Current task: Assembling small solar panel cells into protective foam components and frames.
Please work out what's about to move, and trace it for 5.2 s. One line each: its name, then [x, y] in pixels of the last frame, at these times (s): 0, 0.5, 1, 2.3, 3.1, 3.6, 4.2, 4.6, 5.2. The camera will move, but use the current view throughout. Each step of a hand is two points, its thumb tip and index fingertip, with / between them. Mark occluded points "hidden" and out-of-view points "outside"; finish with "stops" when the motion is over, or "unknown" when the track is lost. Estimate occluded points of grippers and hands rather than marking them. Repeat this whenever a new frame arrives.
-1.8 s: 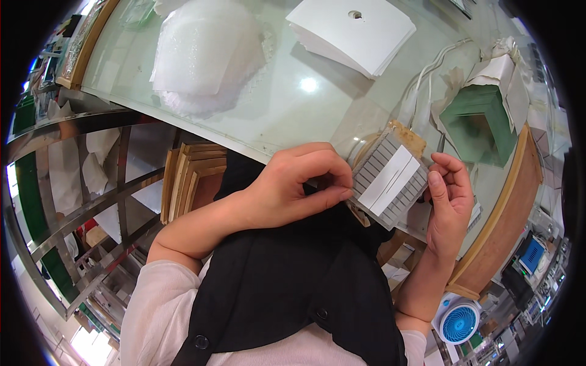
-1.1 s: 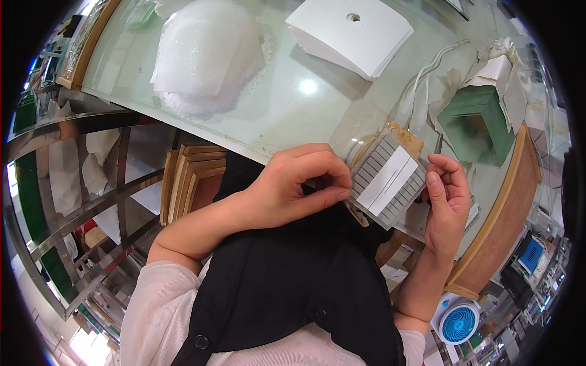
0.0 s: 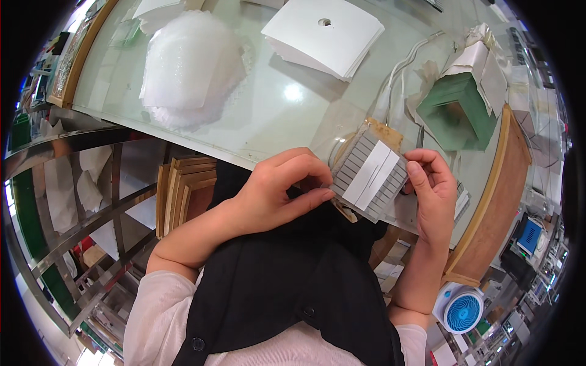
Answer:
white backing sheet with hole: [324, 27] [324, 27] [324, 27] [326, 26] [370, 220] [370, 250] [419, 242] [401, 228] [399, 226]
left hand: [325, 196]/[326, 181] [325, 191]/[326, 180] [326, 192]/[327, 183] [296, 178]/[294, 173] [295, 225]/[290, 168] [309, 245]/[315, 238] [323, 183]/[310, 168] [333, 188]/[319, 173] [333, 189]/[321, 174]
right hand: [411, 161]/[408, 156] [412, 162]/[408, 157] [413, 162]/[410, 156] [362, 43]/[390, 27] [410, 223]/[420, 213] [417, 251]/[409, 248] [432, 172]/[420, 155] [415, 161]/[411, 174] [414, 162]/[411, 169]

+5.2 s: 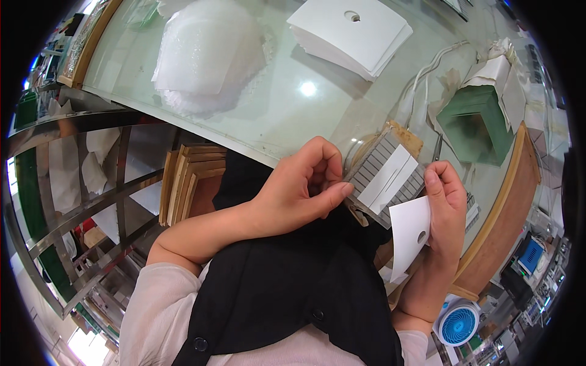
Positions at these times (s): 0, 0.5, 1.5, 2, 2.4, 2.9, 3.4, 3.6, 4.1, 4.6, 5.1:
small solar cell panel: [386, 179] [389, 181] hidden hidden hidden [406, 182] [398, 182] [399, 184] [395, 178] [390, 180] [378, 186]
white backing sheet with hole: [410, 234] [435, 265] [387, 183] [384, 178] [384, 178] hidden hidden hidden hidden hidden hidden
left hand: [347, 190]/[336, 173] [329, 306]/[351, 250] [342, 194]/[326, 170] [342, 189]/[326, 163] [331, 189]/[343, 190] [329, 197]/[349, 164] [335, 199]/[348, 166] [334, 201]/[352, 171] [330, 194]/[344, 168] [332, 193]/[341, 177] [337, 192]/[336, 184]
right hand: [430, 170]/[426, 177] [512, 218]/[487, 214] [433, 183]/[434, 152] [427, 176]/[429, 151] [431, 185]/[427, 174] [453, 203]/[447, 186] [458, 183]/[433, 167] [458, 183]/[434, 168] [452, 180]/[430, 162] [446, 183]/[428, 164] [422, 188]/[428, 166]

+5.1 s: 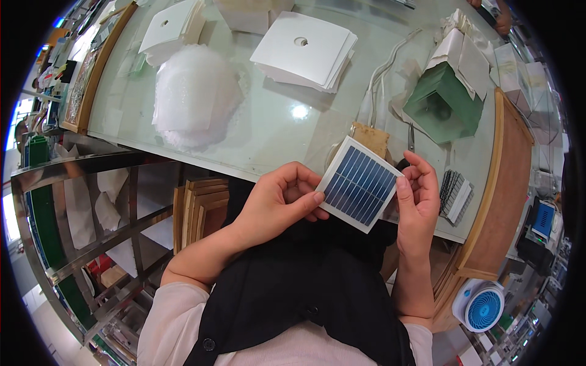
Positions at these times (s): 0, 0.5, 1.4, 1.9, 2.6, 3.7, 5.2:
small solar cell panel: [359, 184] [359, 188] [342, 170] [318, 166] [172, 144] [139, 156] [250, 216]
dark knife blade: hidden hidden hidden [148, 34] [148, 34] [177, 15] [312, 158]
left hand: [321, 196]/[321, 189] [314, 204]/[315, 191] [304, 184]/[302, 151] [285, 188]/[282, 154] [170, 172]/[161, 149] [144, 181]/[137, 163] [228, 231]/[225, 193]
right hand: [401, 176]/[405, 156] [402, 184]/[408, 160] [413, 177]/[420, 163] [432, 108]/[431, 86] [147, 11]/[149, 7] [189, 8]/[190, 4] [295, 197]/[304, 180]

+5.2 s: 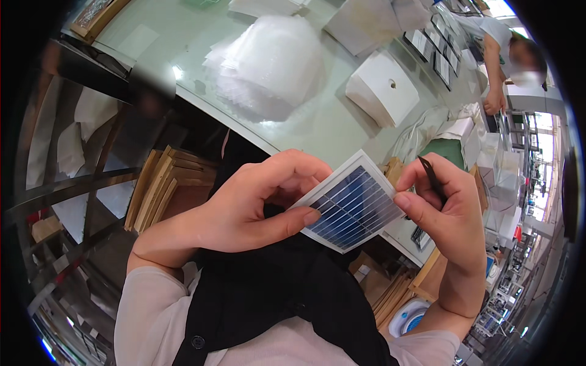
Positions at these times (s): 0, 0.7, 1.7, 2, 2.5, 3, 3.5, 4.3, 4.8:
small solar cell panel: [350, 204] [362, 206] [360, 202] [346, 173] [358, 190] [384, 207] [414, 221] [405, 210] [408, 219]
dark knife blade: [433, 179] [436, 201] [456, 195] [455, 211] [432, 205] [443, 197] stops
left hand: [311, 214]/[334, 177] [324, 216]/[350, 183] [325, 208]/[346, 177] [312, 177]/[321, 141] [336, 191]/[343, 154] [365, 209]/[373, 175] [396, 229]/[408, 199] [390, 206]/[395, 199] [383, 214]/[395, 188]
right hand: [397, 199]/[406, 189] [408, 201]/[414, 196] [418, 206]/[424, 204] [446, 216]/[448, 208] [435, 218]/[442, 204] [454, 202]/[457, 195] [427, 236]/[425, 217] [417, 230]/[416, 218] [428, 236]/[430, 223]

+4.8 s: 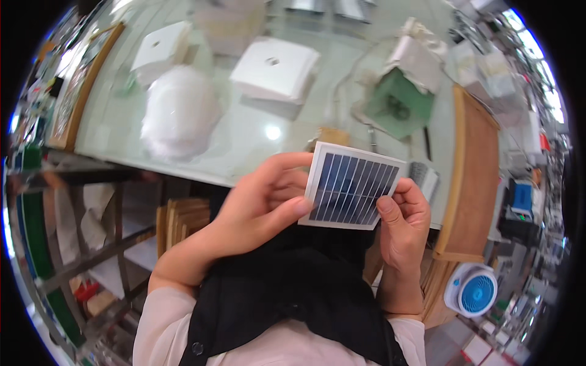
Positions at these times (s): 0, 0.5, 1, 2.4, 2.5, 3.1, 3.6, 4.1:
small solar cell panel: [352, 188] [475, 137] [465, 122] [459, 105] [457, 102] [465, 119] stops
left hand: [301, 197]/[309, 162] [227, 148]/[230, 141] [228, 149]/[230, 145] [234, 151]/[236, 146] [234, 152]/[236, 147] [236, 153]/[239, 148] [237, 155]/[240, 149] [247, 173]/[251, 169]
right hand: [390, 198]/[392, 179] [486, 142]/[485, 137] [468, 127]/[469, 121] [459, 100]/[460, 103] [457, 98]/[458, 102] [408, 256]/[408, 242] [447, 212]/[455, 206] [459, 226]/[465, 219]

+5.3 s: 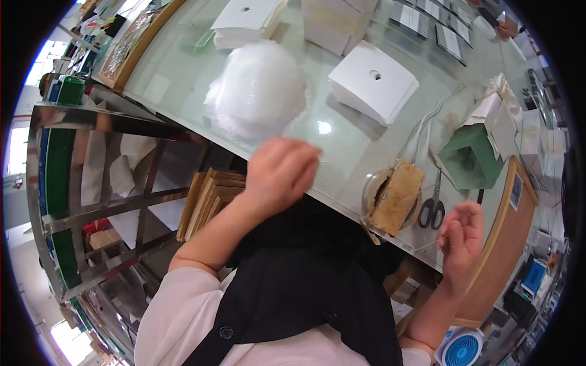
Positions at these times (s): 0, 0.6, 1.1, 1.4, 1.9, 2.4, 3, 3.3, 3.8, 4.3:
clear glass plate: [417, 229] [393, 200] [399, 193] stops
translucent film sheet: hidden [255, 94] [301, 125] [348, 173] [347, 174] [340, 175] [358, 179] [401, 198] [393, 248] [381, 268]
translucent film sheet: hidden [254, 94] [301, 124] [346, 170] [345, 172] [336, 173] [352, 177] [334, 169] [317, 133] [317, 133]
left hand: [308, 159]/[314, 149] [268, 129]/[262, 120] [296, 160]/[284, 151] [339, 233]/[330, 204] [336, 220]/[325, 186] [332, 242]/[331, 215] [352, 233]/[351, 213] [302, 169]/[299, 161] [349, 246]/[366, 245] [346, 266]/[352, 260]
right hand: [461, 217]/[459, 207] [414, 196]/[425, 180] [385, 247]/[391, 224] [322, 236]/[341, 191] [331, 217]/[341, 198] [342, 224]/[345, 217] [366, 218]/[360, 213] [421, 221]/[412, 206] [431, 235]/[411, 221] [405, 258]/[410, 237]

